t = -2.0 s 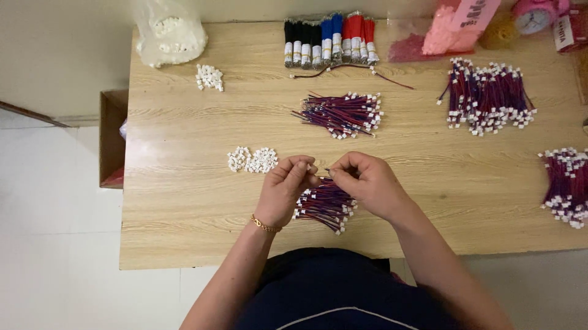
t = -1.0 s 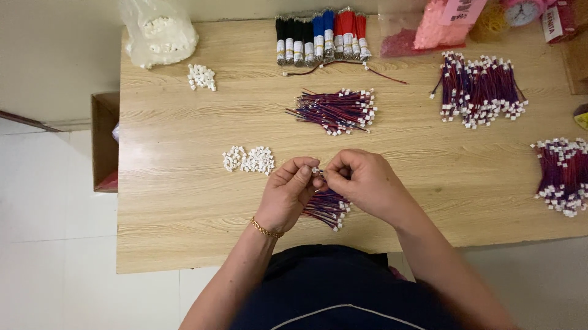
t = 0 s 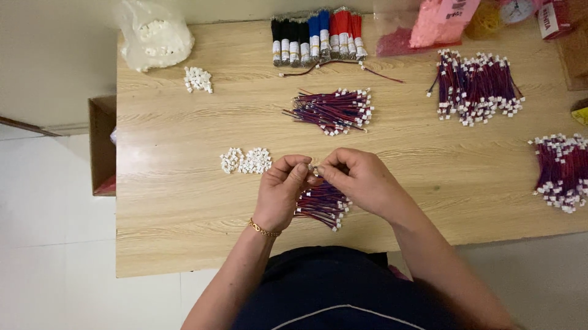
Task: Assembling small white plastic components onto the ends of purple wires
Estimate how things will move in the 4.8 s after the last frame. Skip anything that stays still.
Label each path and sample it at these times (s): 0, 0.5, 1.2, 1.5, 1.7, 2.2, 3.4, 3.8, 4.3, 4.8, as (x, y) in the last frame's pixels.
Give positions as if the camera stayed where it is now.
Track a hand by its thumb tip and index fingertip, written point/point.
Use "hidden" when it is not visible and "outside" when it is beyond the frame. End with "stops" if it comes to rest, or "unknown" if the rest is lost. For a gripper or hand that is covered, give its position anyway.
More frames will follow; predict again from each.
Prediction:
purple wire pair: hidden hidden hidden hidden hidden hidden (351, 142) (331, 162) (334, 156) (321, 155)
left hand: (304, 165)/(310, 161) (310, 168)/(314, 166) (304, 161)/(304, 152) (304, 160)/(304, 149) (303, 162)/(304, 150) (313, 164)/(313, 156) (353, 154)/(350, 131) (342, 160)/(346, 157) (304, 166)/(308, 166) (304, 156)/(307, 153)
right hand: (323, 171)/(325, 174) (324, 175)/(329, 178) (318, 169)/(319, 166) (321, 170)/(326, 171) (322, 167)/(327, 170) (325, 166)/(330, 170) (365, 147)/(370, 144) (346, 167)/(345, 153) (365, 152)/(369, 134) (328, 155)/(325, 161)

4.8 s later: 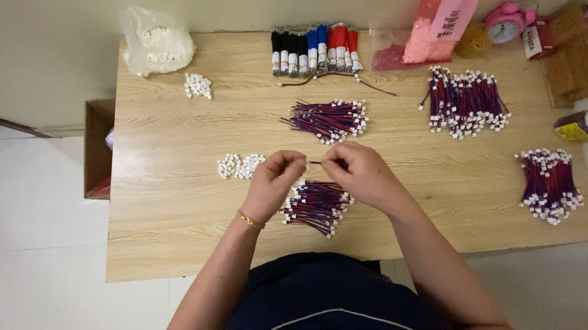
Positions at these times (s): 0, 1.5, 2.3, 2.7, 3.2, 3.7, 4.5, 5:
purple wire pair: (320, 162) (315, 191) (319, 174) (325, 177) (322, 175) (322, 177) (322, 169) (325, 168)
small white plastic connector: hidden hidden (293, 170) (311, 172) (310, 173) (313, 174) (310, 167) (312, 168)
left hand: (303, 163)/(306, 160) (265, 186)/(259, 180) (290, 172)/(294, 164) (305, 174)/(311, 165) (305, 174)/(310, 164) (306, 176)/(312, 167) (305, 168)/(310, 161) (308, 170)/(313, 162)
right hand: (327, 162)/(323, 168) (320, 195)/(321, 195) (323, 181)/(326, 183) (330, 182)/(334, 188) (325, 182)/(330, 187) (325, 183)/(332, 187) (325, 178)/(323, 174) (327, 173)/(332, 175)

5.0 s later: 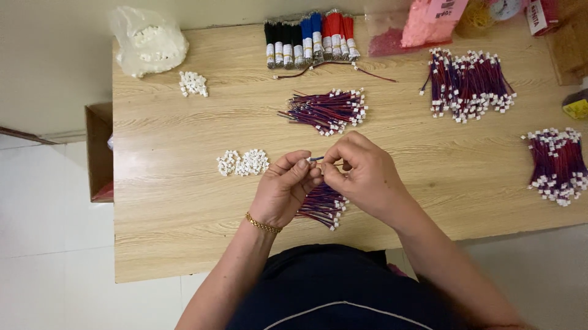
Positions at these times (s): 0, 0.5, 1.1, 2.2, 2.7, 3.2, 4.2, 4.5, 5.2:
purple wire pair: (320, 159) (321, 160) (320, 163) (320, 171) hidden hidden hidden hidden hidden
purple wire pair: hidden hidden hidden hidden hidden (336, 119) (327, 144) (317, 151) (316, 150)
left hand: (304, 162)/(309, 154) (305, 162)/(309, 154) (303, 166)/(308, 159) (310, 172)/(312, 166) (295, 188)/(293, 177) (303, 174)/(305, 166) (294, 153)/(297, 154) (307, 152)/(309, 154) (302, 150)/(304, 152)
right hand: (323, 165)/(327, 166) (324, 162)/(329, 168) (323, 164)/(328, 168) (317, 170)/(324, 173) (356, 134)/(358, 131) (350, 124)/(351, 118) (364, 142)/(359, 130) (319, 153)/(319, 148) (322, 154)/(322, 153)

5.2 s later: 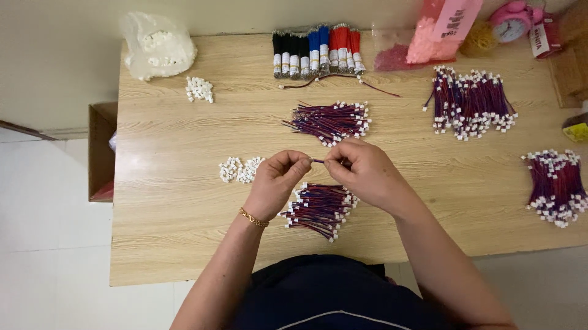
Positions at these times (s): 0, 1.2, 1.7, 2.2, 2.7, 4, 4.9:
purple wire pair: (322, 161) (314, 189) (316, 175) (320, 177) (321, 181) (321, 172) (324, 170)
small white plastic connector: hidden hidden (292, 173) (308, 175) (310, 179) (309, 170) (312, 172)
left hand: (307, 161)/(309, 162) (271, 185)/(265, 182) (293, 175)/(288, 170) (305, 180)/(305, 172) (306, 182)/(307, 173) (306, 172)/(308, 166) (309, 175)/(312, 167)
right hand: (328, 165)/(328, 165) (316, 191)/(316, 191) (321, 178)/(321, 180) (325, 180)/(328, 183) (326, 184)/(330, 187) (323, 184)/(321, 182) (327, 173)/(336, 177)

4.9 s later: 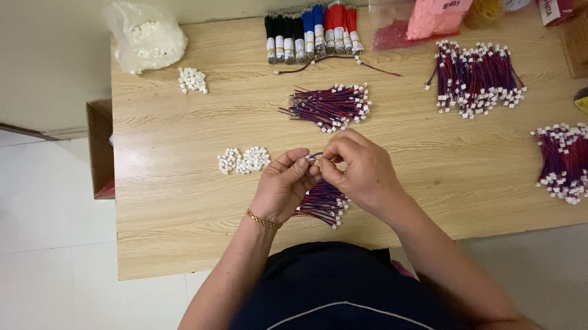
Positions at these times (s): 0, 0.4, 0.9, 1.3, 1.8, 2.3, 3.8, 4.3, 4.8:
purple wire pair: (319, 155) (319, 156) (318, 163) (331, 174) hidden hidden hidden hidden hidden
small white plastic connector: (309, 158) (309, 158) (312, 163) (306, 173) hidden hidden hidden hidden hidden
purple wire pair: hidden hidden hidden hidden (328, 122) (331, 142) (318, 160) (316, 156) (313, 158)
left hand: (305, 161)/(308, 153) (305, 160)/(307, 154) (309, 165)/(311, 160) (301, 189)/(303, 182) (296, 184)/(297, 176) (332, 146)/(331, 139) (307, 162)/(310, 160) (305, 159)/(307, 160) (304, 158)/(308, 158)
right hand: (321, 157)/(331, 162) (323, 157)/(330, 162) (318, 164)/(326, 166) (351, 145)/(354, 142) (334, 129)/(338, 122) (345, 144)/(343, 136) (325, 166)/(330, 166) (322, 159)/(324, 158) (321, 161)/(321, 160)

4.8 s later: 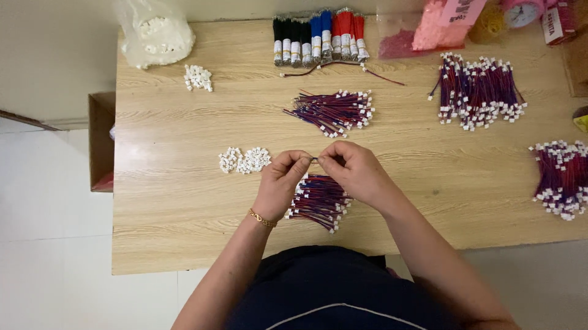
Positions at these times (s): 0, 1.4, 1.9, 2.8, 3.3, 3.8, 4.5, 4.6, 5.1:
purple wire pair: (315, 159) (314, 191) (318, 182) (319, 176) (317, 177) (320, 177) (317, 168) (315, 166) (315, 163)
left hand: (306, 159)/(310, 159) (270, 178)/(269, 174) (273, 170)/(273, 169) (302, 171)/(305, 161) (308, 174)/(312, 163) (308, 174)/(313, 164) (307, 165)/(311, 156) stops
right hand: (323, 162)/(323, 162) (316, 193)/(317, 194) (320, 185)/(321, 185) (322, 181)/(324, 183) (321, 179)/(324, 183) (323, 178)/(327, 182) (325, 170)/(320, 162) (318, 174)/(315, 170) (318, 170)/(319, 171)

